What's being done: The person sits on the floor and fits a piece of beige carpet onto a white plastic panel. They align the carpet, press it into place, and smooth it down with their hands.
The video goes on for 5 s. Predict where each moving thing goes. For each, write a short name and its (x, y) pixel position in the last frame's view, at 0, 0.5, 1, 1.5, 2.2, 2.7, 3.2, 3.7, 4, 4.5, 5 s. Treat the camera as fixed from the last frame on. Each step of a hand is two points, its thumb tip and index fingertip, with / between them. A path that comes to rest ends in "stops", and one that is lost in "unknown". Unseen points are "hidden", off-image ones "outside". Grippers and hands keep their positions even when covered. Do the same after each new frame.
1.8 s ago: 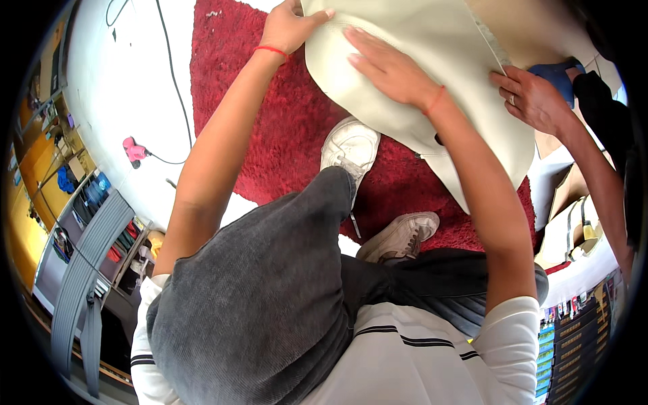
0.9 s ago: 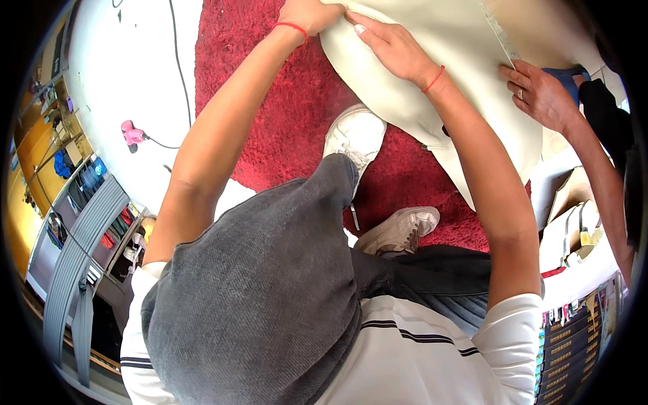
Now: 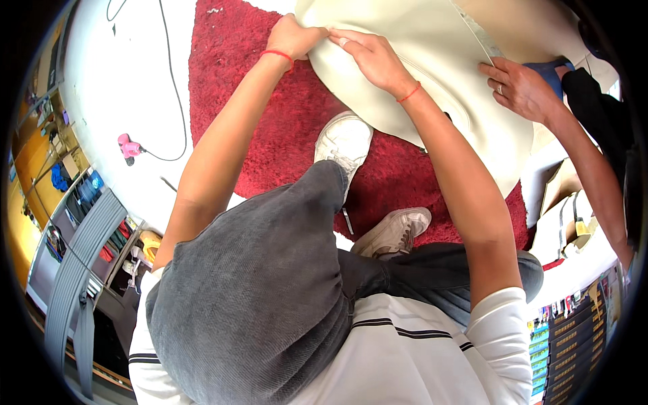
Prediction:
beige carpet-covered panel: (420, 56) (412, 54) (408, 67) (435, 69) (448, 80) (446, 81) (446, 81) (450, 88) (457, 92) (462, 101) (463, 99)
left hand: (329, 31)/(312, 29) (332, 37)/(309, 27) (348, 79)/(343, 44) (392, 108)/(432, 87) (372, 98)/(419, 76) (385, 101)/(433, 87) (396, 110)/(445, 93) (410, 115)/(461, 108) (418, 120)/(467, 117) (432, 131)/(470, 132) (434, 136)/(463, 127)
right hand: (342, 39)/(331, 32) (391, 85)/(404, 61) (433, 121)/(441, 94) (523, 123)/(530, 110) (518, 133)/(525, 117) (510, 134)/(521, 126) (513, 143)/(517, 142) (519, 161)/(520, 154) (510, 166)/(509, 157) (517, 171)/(514, 163) (509, 165)/(505, 162)

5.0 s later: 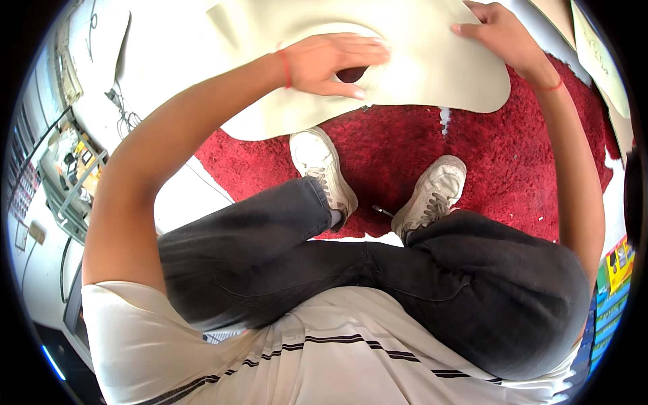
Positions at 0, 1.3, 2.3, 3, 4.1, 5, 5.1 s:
beige carpet-covered panel: (329, 35) (312, 28) (319, 34) (336, 34) (353, 34) (322, 23) (324, 23)
left hand: (352, 89)/(377, 50) outside (421, 76)/(375, 39) (357, 77)/(393, 33) (379, 99)/(427, 53) (393, 67)/(389, 3) (411, 67)/(403, 0)
right hand: (459, 28)/(461, 31) (453, 14)/(449, 20) outside/(454, 16) outside/(450, 4) (478, 59)/(476, 63) stops

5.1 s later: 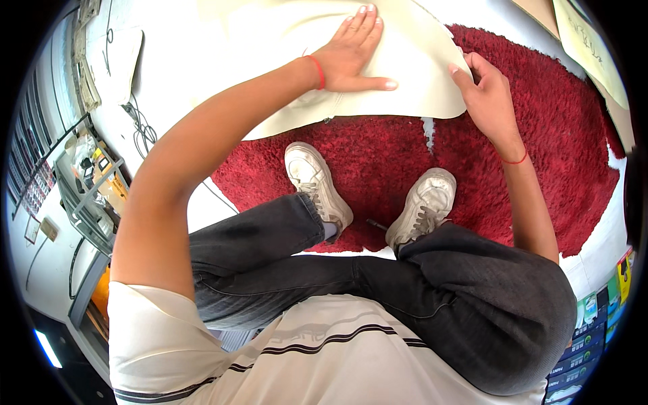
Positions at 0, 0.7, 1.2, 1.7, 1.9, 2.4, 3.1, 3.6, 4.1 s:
beige carpet-covered panel: (304, 49) (298, 45) (297, 48) (306, 48) (304, 52) (307, 55) (303, 63) (299, 57) (303, 47)
left hand: (390, 82)/(378, 18) (391, 53)/(338, 18) outside/(280, 11) outside outside (363, 7)/outside (424, 67)/(377, 26) (395, 34)/(352, 1) (341, 21)/(296, 6)
right hand: (454, 66)/(457, 70) (449, 71)/(456, 81) (422, 53)/(431, 55) outside/(381, 5) outside/(380, 8) (375, 3)/(380, 9) (378, 11)/(378, 14) (380, 13)/(375, 19) (385, 44)/(379, 46)

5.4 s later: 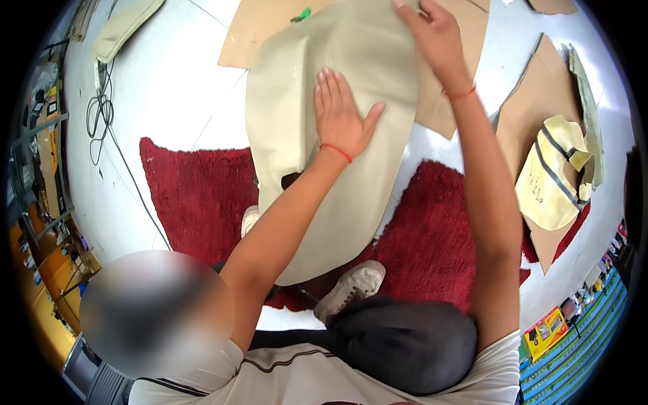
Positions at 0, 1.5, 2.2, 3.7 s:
beige carpet-covered panel: (329, 122) (314, 111) (288, 84) (292, 99)
left hand: (383, 105)/(336, 73) (375, 99)/(345, 48) (345, 87)/(334, 48) (343, 116)/(353, 81)
right hand: (398, 12)/(399, 9) (409, 8)/(422, 18) (441, 66)/(429, 45) (422, 118)/(415, 108)

